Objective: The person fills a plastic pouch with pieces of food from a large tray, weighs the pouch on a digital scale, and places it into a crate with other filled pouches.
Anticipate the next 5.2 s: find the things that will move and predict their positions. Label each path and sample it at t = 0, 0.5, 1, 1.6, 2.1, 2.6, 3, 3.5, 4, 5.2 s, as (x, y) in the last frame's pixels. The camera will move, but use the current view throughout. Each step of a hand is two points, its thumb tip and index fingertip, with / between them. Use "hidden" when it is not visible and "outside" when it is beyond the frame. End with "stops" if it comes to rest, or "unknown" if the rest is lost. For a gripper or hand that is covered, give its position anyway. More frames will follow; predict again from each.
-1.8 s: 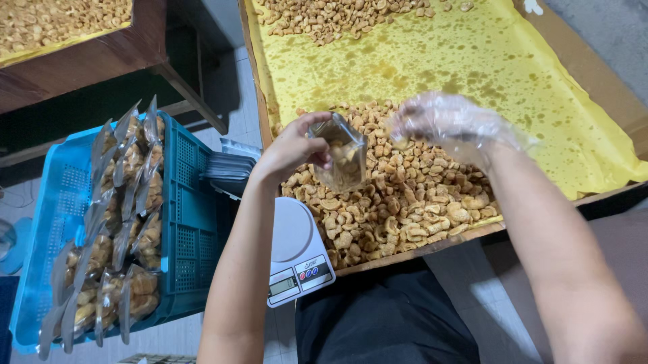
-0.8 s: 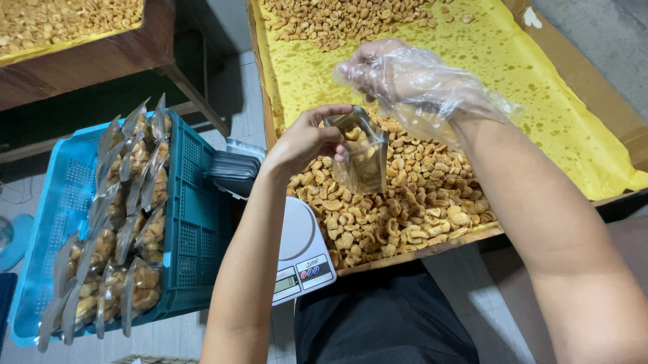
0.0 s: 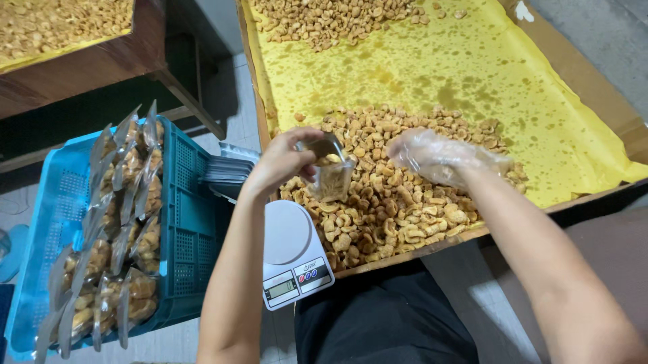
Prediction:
clear plastic pouch with silver back: (328, 168) (317, 171) (317, 173) (343, 164) (334, 161) (329, 164) (309, 179) (255, 221) (237, 233) (237, 233)
left hand: (313, 158)/(324, 134) (294, 168)/(302, 140) (296, 172)/(305, 145) (316, 147)/(327, 121) (318, 152)/(330, 124) (307, 152)/(317, 125) (287, 179)/(300, 146) (233, 221)/(234, 189) (161, 290)/(176, 275) (245, 245)/(176, 192)
right hand: (395, 165)/(389, 157) (398, 184)/(400, 178) (399, 177)/(403, 178) (316, 124)/(319, 107) (340, 108)/(339, 96) (317, 132)/(299, 100) (359, 151)/(361, 134) (354, 209)/(350, 191) (359, 212)/(355, 199) (234, 217)/(217, 205)

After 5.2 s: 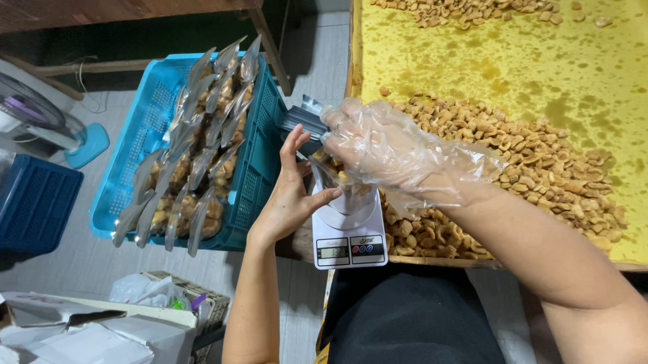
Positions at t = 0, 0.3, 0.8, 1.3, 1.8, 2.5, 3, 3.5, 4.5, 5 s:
clear plastic pouch with silver back: (342, 180) (342, 180) (342, 180) (342, 180) (367, 170) (408, 264) (402, 269) (404, 267) (227, 104) (135, 101)
left hand: (341, 194)/(296, 125) (338, 191)/(297, 125) (335, 189)/(297, 126) (333, 191)/(296, 124) (358, 189)/(347, 168) (401, 215)/(382, 213) (400, 209)/(399, 202) (373, 219)/(378, 215) (195, 86)/(214, 53) (117, 115)/(113, 91)
right hand: (349, 162)/(337, 146) (348, 167)/(338, 153) (363, 188)/(339, 156) (396, 149)/(375, 120) (390, 194)/(381, 135) (412, 221)/(414, 209) (417, 214)/(411, 212) (426, 214)/(421, 212) (270, 63)/(256, 50) (139, 86)/(122, 81)

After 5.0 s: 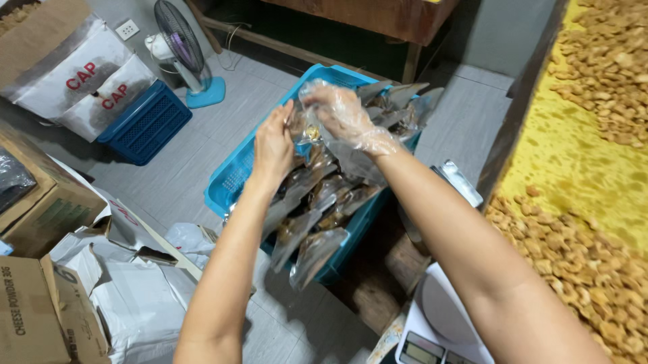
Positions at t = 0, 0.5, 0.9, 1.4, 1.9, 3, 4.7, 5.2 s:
clear plastic pouch with silver back: (307, 123) (310, 136) (309, 146) stops
clear plastic pouch with silver back: hidden hidden hidden (406, 210) (433, 211) (618, 345) (620, 359) outside
left hand: (282, 126)/(291, 104) (299, 155)/(297, 134) (405, 190)/(388, 207) (406, 206)/(409, 208) (428, 213)/(429, 215) outside (541, 287)/(534, 287) (548, 288)/(548, 291)
right hand: (318, 112)/(306, 101) (338, 135)/(322, 124) (443, 160)/(436, 149) (459, 237)/(455, 227) (532, 273)/(526, 263) outside outside outside

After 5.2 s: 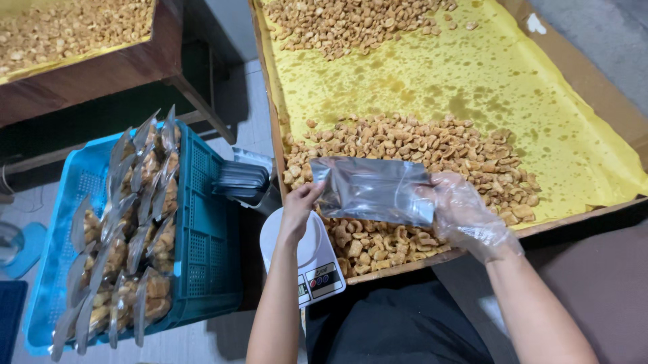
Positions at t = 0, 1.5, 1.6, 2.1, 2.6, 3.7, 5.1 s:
clear plastic pouch with silver back: (372, 191) (344, 162) (344, 161) (340, 167) (334, 172) (366, 161) (319, 168)
left hand: (317, 186)/(321, 187) (321, 174)/(334, 140) (320, 173)/(335, 139) (317, 179)/(330, 147) (315, 180)/(323, 150) (355, 151)/(360, 131) (304, 178)/(309, 148)
right hand: (415, 183)/(407, 188) (389, 120)/(405, 109) (379, 127)/(398, 111) (385, 175)/(375, 156) (378, 180)/(379, 181) (353, 90)/(352, 83) (388, 215)/(370, 203)

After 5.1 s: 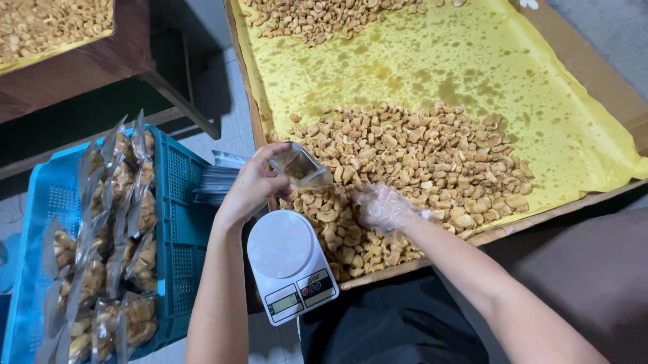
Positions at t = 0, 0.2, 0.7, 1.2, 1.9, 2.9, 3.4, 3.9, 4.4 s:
clear plastic pouch with silver back: (303, 169) (311, 166) (349, 172) (358, 163) (353, 163) (328, 176) (334, 174) (348, 170) (359, 165)
handful of golden snack pieces: hidden hidden (377, 113) (358, 108) (357, 114) hidden hidden hidden hidden
left hand: (287, 181)/(291, 148) (294, 179)/(296, 143) (342, 164)/(348, 137) (350, 147)/(346, 124) (339, 152)/(344, 128) (311, 187)/(322, 158) (314, 182)/(325, 153) (331, 167)/(336, 134) (338, 153)/(346, 125)
right hand: (378, 211)/(359, 199) (369, 200)/(362, 196) (382, 93)/(376, 90) (355, 87)/(357, 68) (350, 124)/(334, 104) (458, 147)/(480, 135) (415, 178)/(427, 154) (386, 142)/(380, 132) (339, 107)/(342, 106)

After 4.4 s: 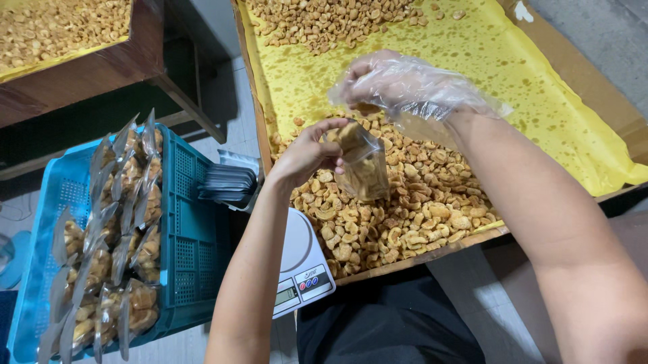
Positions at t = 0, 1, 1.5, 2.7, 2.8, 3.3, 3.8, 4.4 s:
clear plastic pouch with silver back: (361, 163) (360, 161) (362, 160) (324, 180) (328, 171) (365, 153) stops
left hand: (341, 151)/(349, 124) (343, 149)/(349, 124) (344, 153)/(351, 122) (306, 181)/(315, 148) (311, 174)/(318, 140) (346, 139)/(353, 111) (344, 145)/(355, 117) (339, 144)/(350, 117)
right hand: (343, 103)/(345, 103) (328, 123)/(321, 99) (328, 94)/(338, 102) (395, 184)/(399, 174) (390, 166)/(394, 165) (333, 103)/(344, 93) (322, 60)/(344, 76) (322, 71)/(331, 85)

